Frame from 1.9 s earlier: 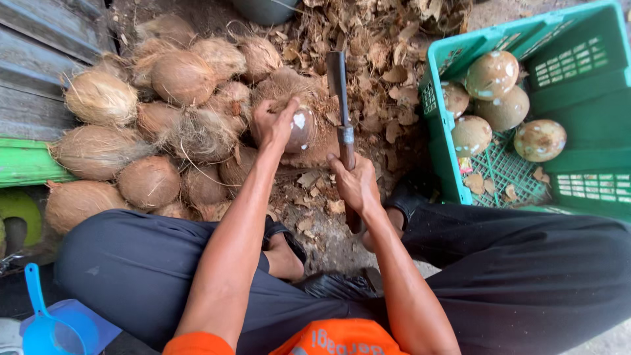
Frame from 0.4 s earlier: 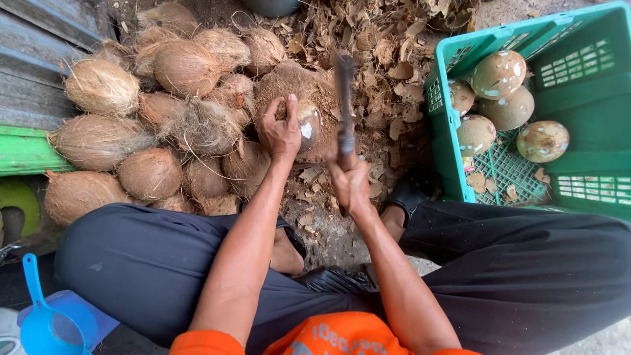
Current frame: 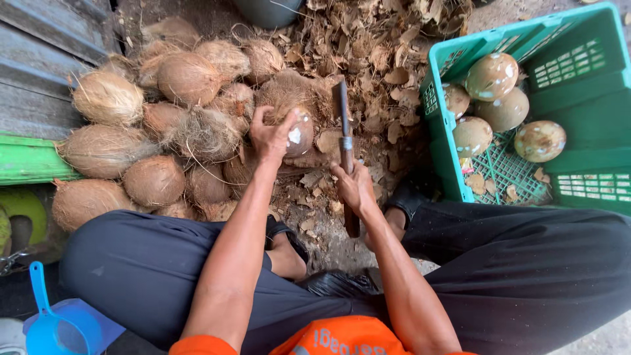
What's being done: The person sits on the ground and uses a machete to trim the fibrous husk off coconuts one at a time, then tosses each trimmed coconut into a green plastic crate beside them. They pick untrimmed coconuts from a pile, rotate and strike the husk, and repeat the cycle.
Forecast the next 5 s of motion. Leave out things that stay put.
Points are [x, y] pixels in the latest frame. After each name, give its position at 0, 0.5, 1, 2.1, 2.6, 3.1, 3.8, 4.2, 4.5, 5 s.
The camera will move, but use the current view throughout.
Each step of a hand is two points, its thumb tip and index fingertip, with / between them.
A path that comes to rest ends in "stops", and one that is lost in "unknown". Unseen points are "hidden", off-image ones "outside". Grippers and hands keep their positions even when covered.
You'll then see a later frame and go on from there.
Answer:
machete with wooden handle: [347, 148] [332, 151] [330, 160] [323, 157] [323, 160] [392, 133] [349, 137] [351, 132] [330, 153] [341, 160]
left hand: [296, 112]/[277, 110] [279, 105]/[251, 120] [279, 102]/[264, 115] [273, 112]/[256, 126] [274, 111]/[245, 121] [286, 116]/[256, 114] [281, 103]/[275, 104] [279, 104]/[281, 110] [279, 104]/[282, 110] [286, 105]/[284, 110]
right hand: [333, 166]/[338, 173] [320, 168]/[330, 176] [320, 178]/[333, 192] [314, 175]/[326, 189] [315, 179]/[324, 191] [369, 149]/[375, 161] [335, 163]/[344, 169] [332, 166]/[336, 178] [323, 171]/[333, 186] [329, 172]/[333, 176]

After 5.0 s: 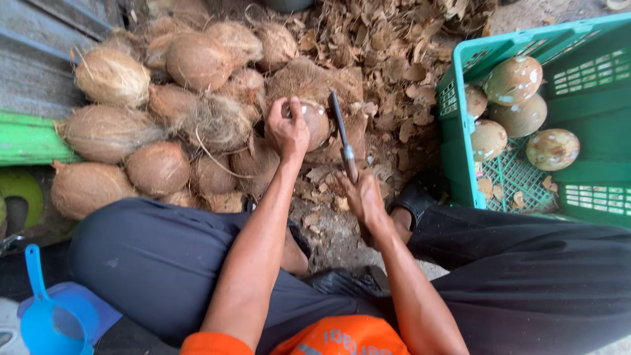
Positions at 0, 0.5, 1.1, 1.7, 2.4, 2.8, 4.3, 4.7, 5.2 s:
machete with wooden handle: [348, 156] [341, 152] [336, 154] [373, 132] [347, 144] [343, 154] [341, 155] [378, 134] [353, 135]
brown coconut with white patches: [305, 124] [301, 123] [296, 123] [300, 128] [305, 124] [304, 118] [291, 122] [300, 120] [299, 120]
left hand: [295, 95]/[293, 99] [287, 97]/[287, 104] [277, 94]/[282, 102] [301, 103]/[286, 103] [301, 100]/[287, 111] [315, 101]/[278, 102] [284, 94]/[282, 103] [292, 87]/[287, 103] [298, 90]/[295, 106]
right hand: [336, 167]/[339, 171] [328, 171]/[336, 186] [331, 174]/[335, 188] [357, 156]/[359, 169] [339, 169]/[342, 177] [338, 175]/[345, 186] [343, 170]/[344, 177] [365, 156]/[372, 171] [336, 161]/[339, 176]

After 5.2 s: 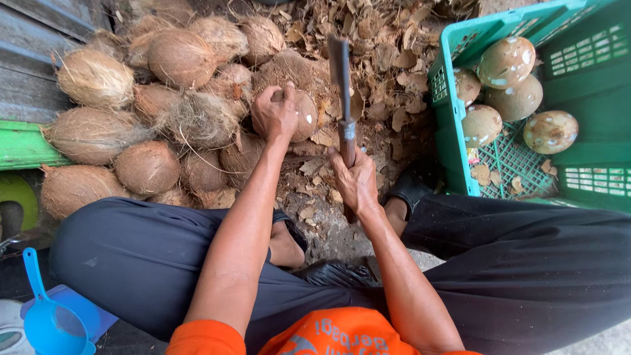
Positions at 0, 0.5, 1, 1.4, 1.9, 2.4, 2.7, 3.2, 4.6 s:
machete with wooden handle: [347, 128] [347, 126] [341, 133] [343, 133] [347, 132] [340, 135] [332, 152] [352, 130] [346, 129]
left hand: [290, 85]/[287, 101] [287, 86]/[286, 103] [288, 89]/[289, 103] [292, 90]/[290, 97] [287, 90]/[288, 104] [284, 89]/[284, 103] [281, 88]/[282, 100] [302, 105]/[284, 91] [295, 91]/[288, 100]
right hand: [330, 155]/[335, 170] [332, 154]/[335, 164] [330, 159]/[331, 170] [330, 160]/[337, 174] [331, 160]/[334, 169] [329, 163]/[336, 177] [324, 174]/[334, 186] [335, 154]/[339, 166] [331, 157]/[338, 168]

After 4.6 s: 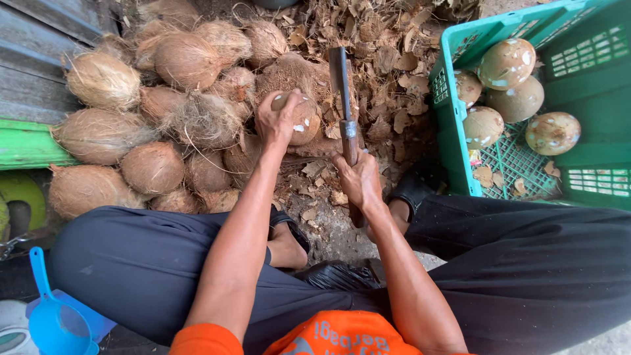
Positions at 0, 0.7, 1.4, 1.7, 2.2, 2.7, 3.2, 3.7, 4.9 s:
machete with wooden handle: [348, 130] [353, 140] [345, 135] [340, 143] [341, 145] [342, 143] [339, 144] [341, 136] [329, 127]
brown coconut with white patches: [296, 118] [298, 118] [302, 116] [306, 114] [297, 112] [298, 114] [296, 116] [307, 114] [525, 181]
left hand: [297, 93]/[291, 102] [294, 86]/[292, 99] [300, 89]/[294, 106] [309, 86]/[298, 98] [305, 91]/[281, 83] [296, 90]/[291, 101] [297, 93]/[290, 98] [303, 97]/[274, 91] [250, 112]/[176, 115]
right hand: [334, 158]/[340, 169] [343, 161]/[347, 171] [338, 159]/[343, 172] [336, 163]/[339, 172] [335, 168]/[342, 176] [335, 165]/[339, 174] [333, 163]/[336, 171] [325, 154]/[334, 164] [321, 155]/[329, 163]

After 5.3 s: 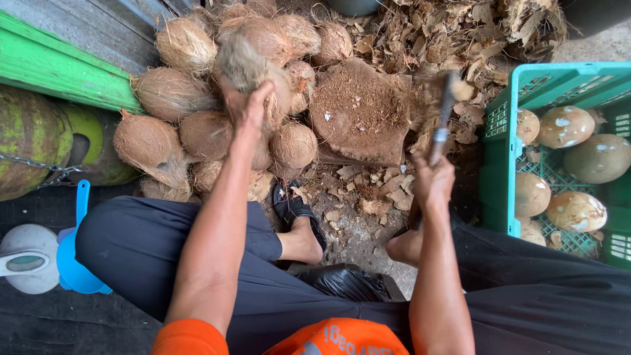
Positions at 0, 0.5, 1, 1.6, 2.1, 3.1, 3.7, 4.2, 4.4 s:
machete with wooden handle: [439, 138] [405, 139] [420, 119] [441, 131] [383, 148] [416, 139] [417, 138] [399, 147] [420, 143]
hairy coconut with fibrous husk: [256, 84] [348, 109] [345, 107] [353, 111] [348, 111] [350, 118] [340, 125] [344, 120] [348, 117]
left hand: [275, 82]/[221, 61] [350, 109]/[332, 78] [345, 138]/[324, 83] [348, 141]/[338, 83] [344, 142]/[339, 87] [353, 95]/[340, 91] [349, 109]/[337, 102] [358, 101]/[322, 86] [361, 94]/[328, 81]
right hand: [417, 155]/[418, 163] [388, 159]/[395, 164] [400, 148]/[401, 155] [400, 147]/[401, 163] [371, 172]/[375, 180] [385, 157]/[387, 178] [396, 154]/[400, 170] [383, 162]/[378, 172] [390, 164]/[389, 176]

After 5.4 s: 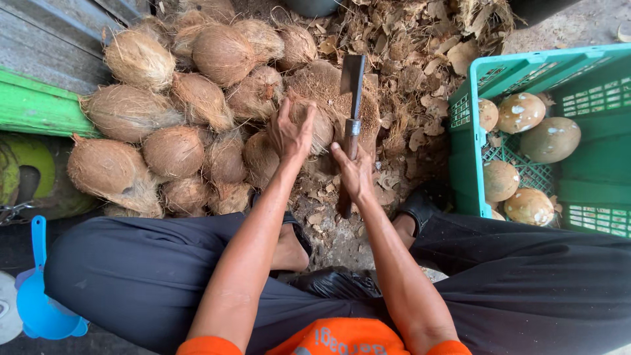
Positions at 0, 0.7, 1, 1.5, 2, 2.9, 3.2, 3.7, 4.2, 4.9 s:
machete with wooden handle: [352, 128] [428, 126] [566, 95] [477, 116] [416, 129] [365, 163] [419, 140] [374, 154] [357, 155] [354, 153]
hairy coconut with fibrous husk: [306, 127] [318, 122] [316, 124] [313, 129] [311, 130] [315, 125] [321, 123] [315, 120] [311, 123] [310, 124]
tuft of coconut husk fibre: hidden [393, 154] [554, 68] hidden hidden hidden hidden hidden hidden hidden
left hand: [313, 106]/[283, 98] [341, 123]/[322, 100] [339, 124]/[319, 98] [334, 129]/[305, 101] [327, 153]/[313, 109] [312, 94]/[310, 100] [319, 91]/[317, 104] [315, 89]/[308, 102] [313, 92]/[307, 104] [303, 94]/[302, 106]
right hand: [335, 148]/[339, 151] [401, 148]/[397, 142] [579, 52]/[568, 47] outside [394, 148]/[402, 157] [355, 174]/[360, 186] [388, 157]/[387, 170] [363, 158]/[364, 169] [342, 163]/[347, 177] [342, 163]/[342, 175]

